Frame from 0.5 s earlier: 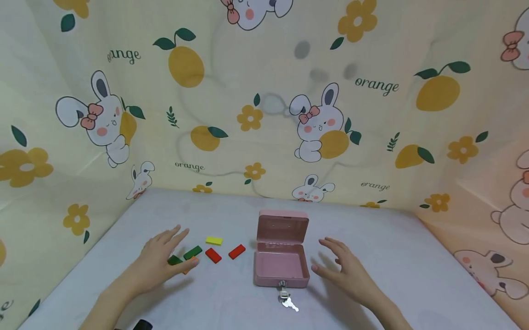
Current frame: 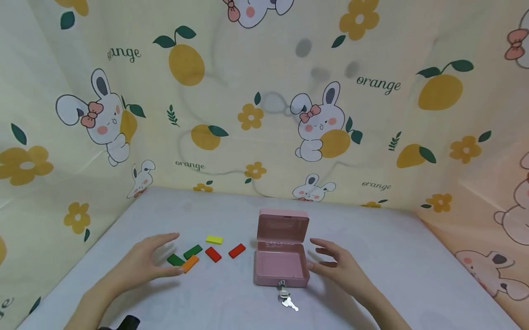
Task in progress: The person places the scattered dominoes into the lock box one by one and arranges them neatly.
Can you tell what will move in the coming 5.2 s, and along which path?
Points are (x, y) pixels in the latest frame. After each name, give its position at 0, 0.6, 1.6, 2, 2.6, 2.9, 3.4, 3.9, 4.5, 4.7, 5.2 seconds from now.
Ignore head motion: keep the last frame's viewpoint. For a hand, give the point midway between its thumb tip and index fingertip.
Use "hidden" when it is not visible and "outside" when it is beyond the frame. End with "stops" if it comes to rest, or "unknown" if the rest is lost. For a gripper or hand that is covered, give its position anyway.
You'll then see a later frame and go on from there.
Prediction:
green domino: (176, 260) (176, 260) (175, 262) (175, 261) (176, 261) (176, 261) (176, 261) (176, 258) (181, 254) (183, 254) (191, 257)

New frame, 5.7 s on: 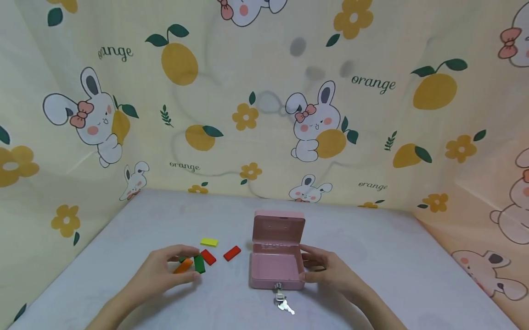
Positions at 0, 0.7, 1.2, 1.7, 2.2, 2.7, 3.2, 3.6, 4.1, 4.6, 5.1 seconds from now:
green domino: (199, 264) (247, 259) (269, 255) (283, 261) (292, 265) stops
left hand: (205, 263) (253, 258) (275, 256) (289, 262) (299, 266) (301, 267) (298, 265) stops

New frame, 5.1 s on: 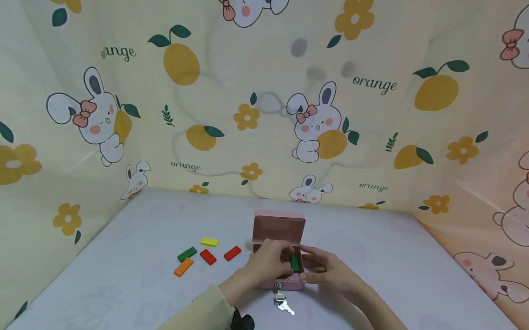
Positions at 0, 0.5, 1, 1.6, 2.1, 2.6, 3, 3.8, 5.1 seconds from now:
left hand: (299, 262) (299, 261) (289, 260) (242, 259) (199, 262) (191, 266) stops

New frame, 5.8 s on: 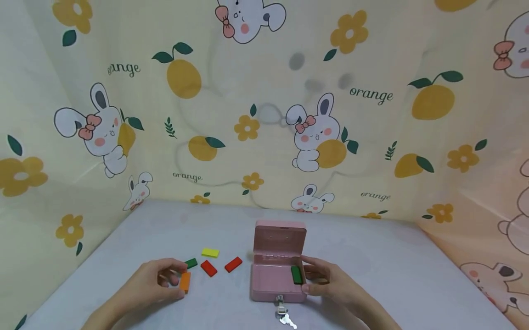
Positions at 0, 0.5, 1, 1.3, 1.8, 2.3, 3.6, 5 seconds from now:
orange domino: (184, 282) (185, 279) (185, 276) (185, 272) (187, 272) (190, 271) (240, 271) (284, 271)
left hand: (192, 280) (192, 278) (193, 273) (192, 271) (194, 269) (197, 269) (247, 269) (291, 270)

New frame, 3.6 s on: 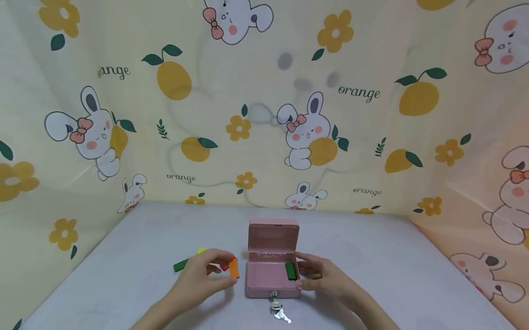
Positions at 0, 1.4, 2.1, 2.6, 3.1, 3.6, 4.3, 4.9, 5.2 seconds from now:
orange domino: (234, 269) (278, 267) (286, 271) stops
left hand: (241, 267) (285, 266) (293, 271) stops

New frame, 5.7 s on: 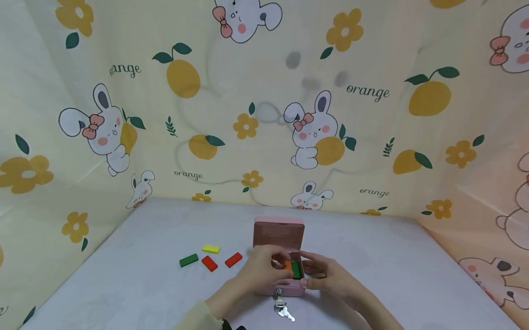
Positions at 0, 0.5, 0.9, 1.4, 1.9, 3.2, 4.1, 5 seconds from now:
left hand: (296, 267) (225, 257) (196, 256) (197, 262) stops

